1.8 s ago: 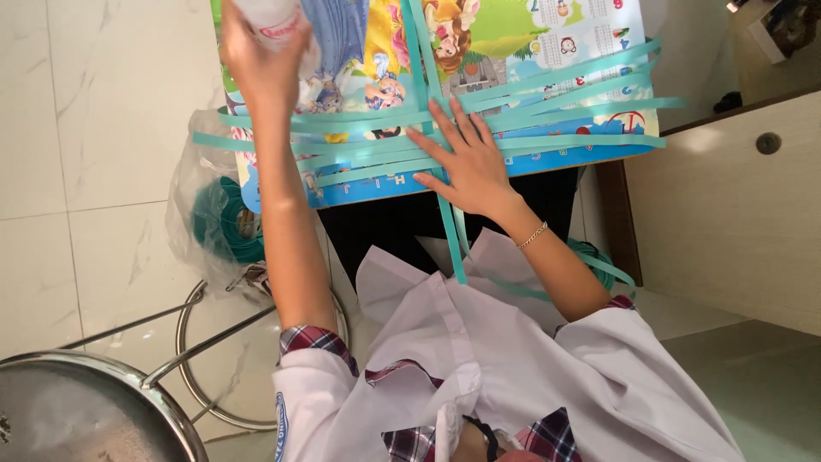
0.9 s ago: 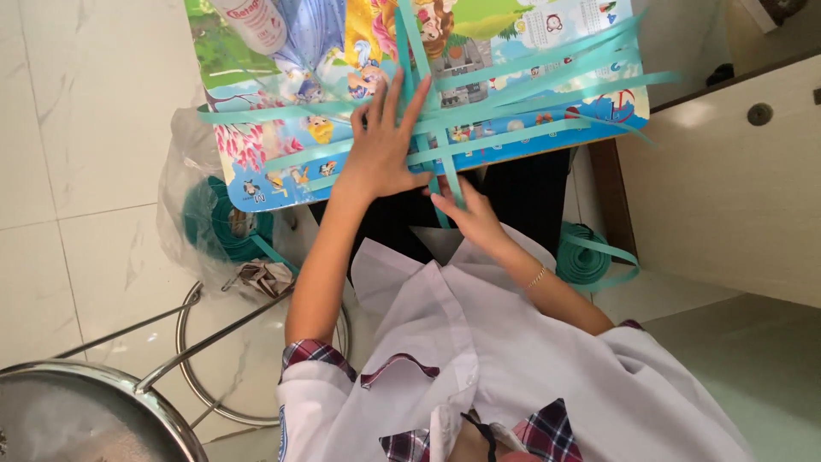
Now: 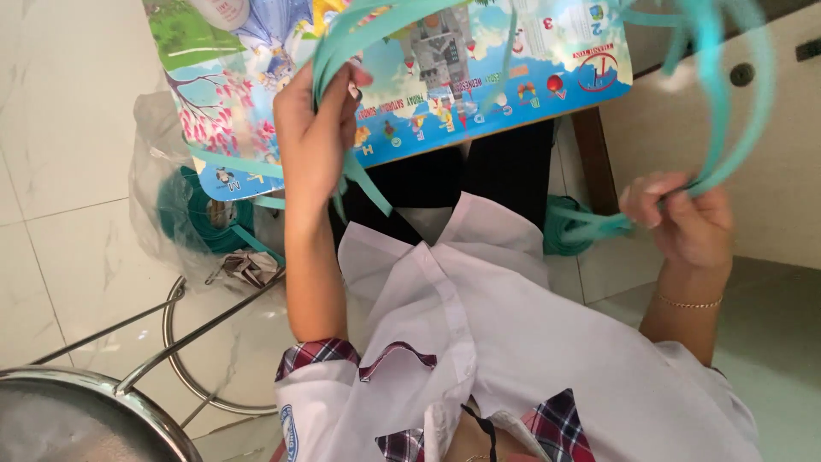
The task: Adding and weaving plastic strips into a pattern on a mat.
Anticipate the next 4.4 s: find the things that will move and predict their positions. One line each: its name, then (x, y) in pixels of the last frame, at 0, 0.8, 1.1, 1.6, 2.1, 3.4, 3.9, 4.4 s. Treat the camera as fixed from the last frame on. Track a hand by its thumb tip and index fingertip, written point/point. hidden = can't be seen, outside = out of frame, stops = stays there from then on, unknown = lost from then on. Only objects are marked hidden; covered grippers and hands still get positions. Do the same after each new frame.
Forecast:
bunch of teal plastic strips: (385, 19) (488, 230) (507, 243) (444, 142) (470, 173) (542, 182) (661, 282) (615, 274)
left hand: (345, 76)/(369, 81) (253, 125)/(286, 135) (295, 143)/(312, 138) (437, 162)/(432, 143) (444, 219)/(436, 212) outside/(482, 459) (431, 239)/(426, 212) (377, 192)/(393, 216)
right hand: (667, 200)/(643, 190) (502, 221)/(507, 241) (517, 241)/(542, 239) (460, 100)/(428, 73) (533, 57)/(530, 74) (749, 14)/(717, 34) unknown

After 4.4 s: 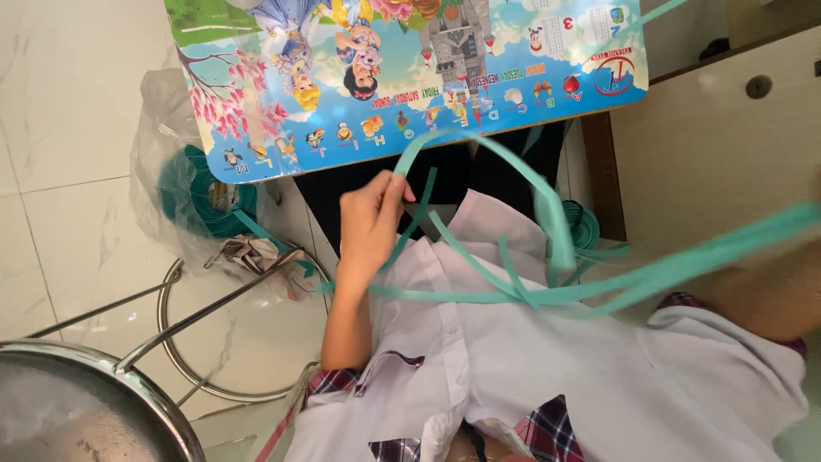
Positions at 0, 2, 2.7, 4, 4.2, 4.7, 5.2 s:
bunch of teal plastic strips: (641, 276) (494, 80) hidden (559, 248) (550, 263) stops
teal plastic strip: hidden hidden (450, 269) (354, 177) (324, 149) (318, 90) (364, 66)
left hand: (398, 178)/(412, 204) (163, 156)/(170, 136) (327, 271)/(355, 216) (267, 158)/(256, 164) (303, 134)/(294, 135) (94, 87)/(102, 88) (200, 87)/(196, 86)

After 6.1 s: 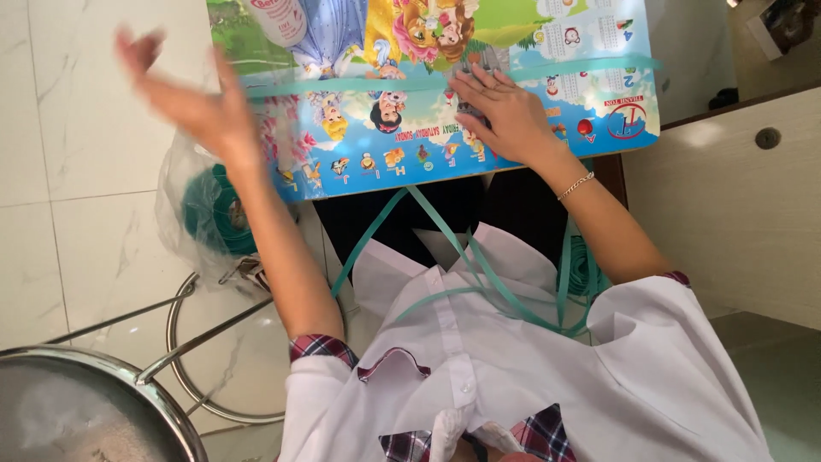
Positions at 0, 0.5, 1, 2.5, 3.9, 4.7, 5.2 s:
white plastic bottle with blue cap: (277, 18) (300, 8) (372, 59) (379, 77) stops
teal plastic strip: hidden hidden hidden hidden (443, 185) (449, 140) (434, 143)
left hand: (211, 49)/(122, 46) outside (404, 73)/(350, 70) (421, 206)/(432, 203) (222, 192)/(181, 218) (245, 169)/(213, 180) (264, 153)/(237, 163)
right hand: (457, 117)/(450, 82) (463, 114)/(454, 90) (465, 112)/(453, 90) (547, 239)/(540, 248) (746, 163)/(749, 157) (643, 96)/(661, 85) (466, 169)/(452, 142)

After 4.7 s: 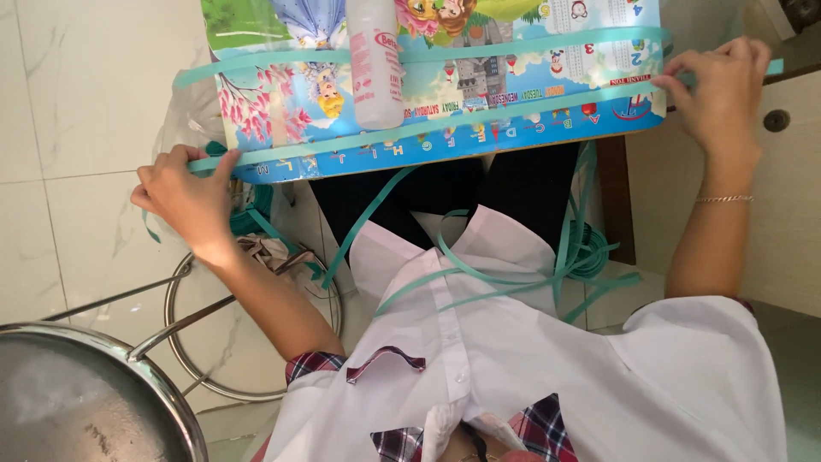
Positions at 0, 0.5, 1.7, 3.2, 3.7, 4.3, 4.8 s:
white plastic bottle with blue cap: (375, 56) (375, 56) (372, 37) (370, 28) (369, 22) (370, 32) (370, 35)
teal plastic strip: (449, 123) (433, 127) (435, 121) (435, 113) (436, 114) (424, 68) (418, 68)
left hand: (238, 152)/(205, 163) (258, 135)/(229, 146) (401, 90)/(348, 12) (403, 71)/(342, 2) (405, 71)/(340, 0) (413, 75)/(343, 5) (403, 87)/(345, 15)
right hand: (652, 79)/(672, 68) (466, 155)/(452, 126) (456, 128)/(437, 115) (450, 102)/(459, 109) (449, 93)/(466, 108) (432, 65)/(447, 69) (432, 76)/(428, 61)

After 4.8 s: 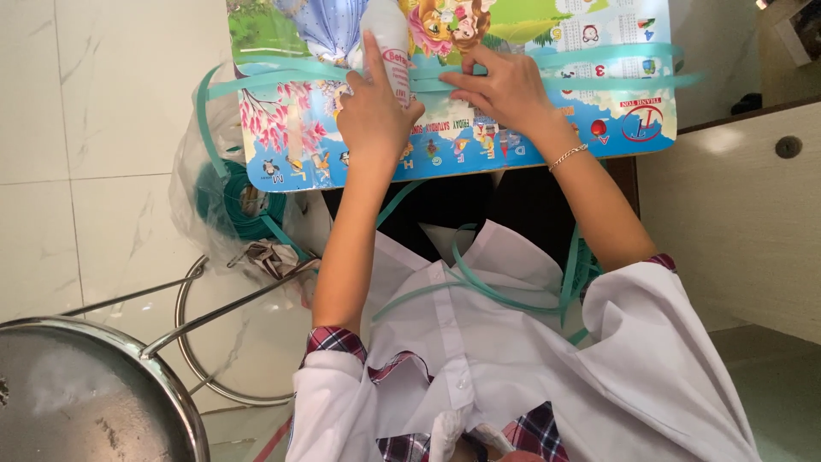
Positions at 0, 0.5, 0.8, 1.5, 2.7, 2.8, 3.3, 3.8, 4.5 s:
white plastic bottle with blue cap: (389, 54) (391, 67) (391, 67) (391, 67) (391, 67) (391, 67) (407, 64) (392, 50) (371, 49)
teal plastic strip: (434, 86) (434, 86) (436, 87) (440, 82) (416, 86) (411, 87) (464, 79) stops
left hand: (418, 103)/(366, 35) (355, 93)/(357, 80) (367, 104)/(363, 95) (370, 93)/(370, 75) (375, 70)/(374, 72) (377, 71)/(377, 69) (389, 61)/(380, 39) (413, 101)/(409, 43) (402, 100)/(390, 41)
right hand: (446, 94)/(444, 79) (459, 85)/(447, 73) (460, 87)/(454, 75) (467, 84)/(457, 77) (465, 80)/(459, 71) (466, 78)/(459, 74) (465, 78)/(453, 75) (478, 73)/(454, 78) (480, 72)/(463, 81)

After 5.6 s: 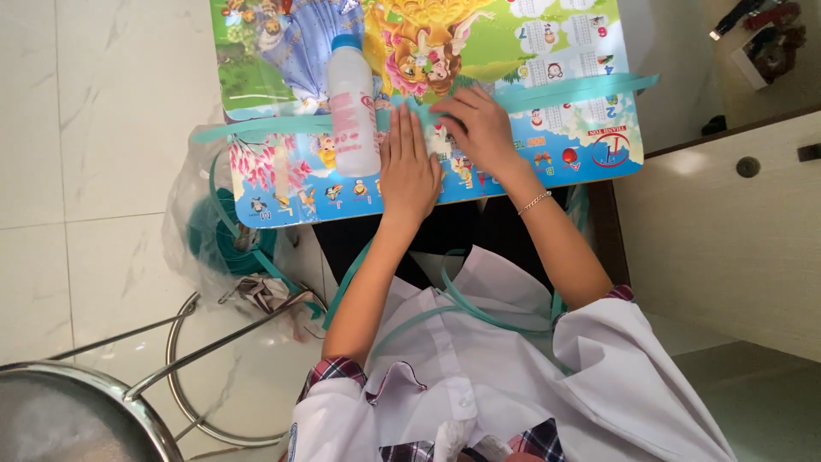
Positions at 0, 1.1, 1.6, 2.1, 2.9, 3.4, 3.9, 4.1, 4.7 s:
teal plastic strip: hidden hidden hidden (510, 295) (615, 217) (564, 225) (450, 198) (437, 170) (427, 158)
left hand: (432, 154)/(414, 114) (429, 147)/(414, 113) (430, 147)/(414, 113) (433, 150)/(417, 115) (455, 162)/(451, 130) (471, 247)/(484, 221) (334, 212)/(329, 224) (326, 184)/(311, 194) (323, 147)/(293, 136)
right hand: (439, 115)/(432, 110) (559, 109)/(546, 87) (539, 243)/(531, 238) (527, 304)/(534, 311) (759, 271)/(766, 264) (646, 248)/(659, 239) (492, 184)/(506, 191) (461, 162)/(473, 166) (437, 156)/(423, 151)

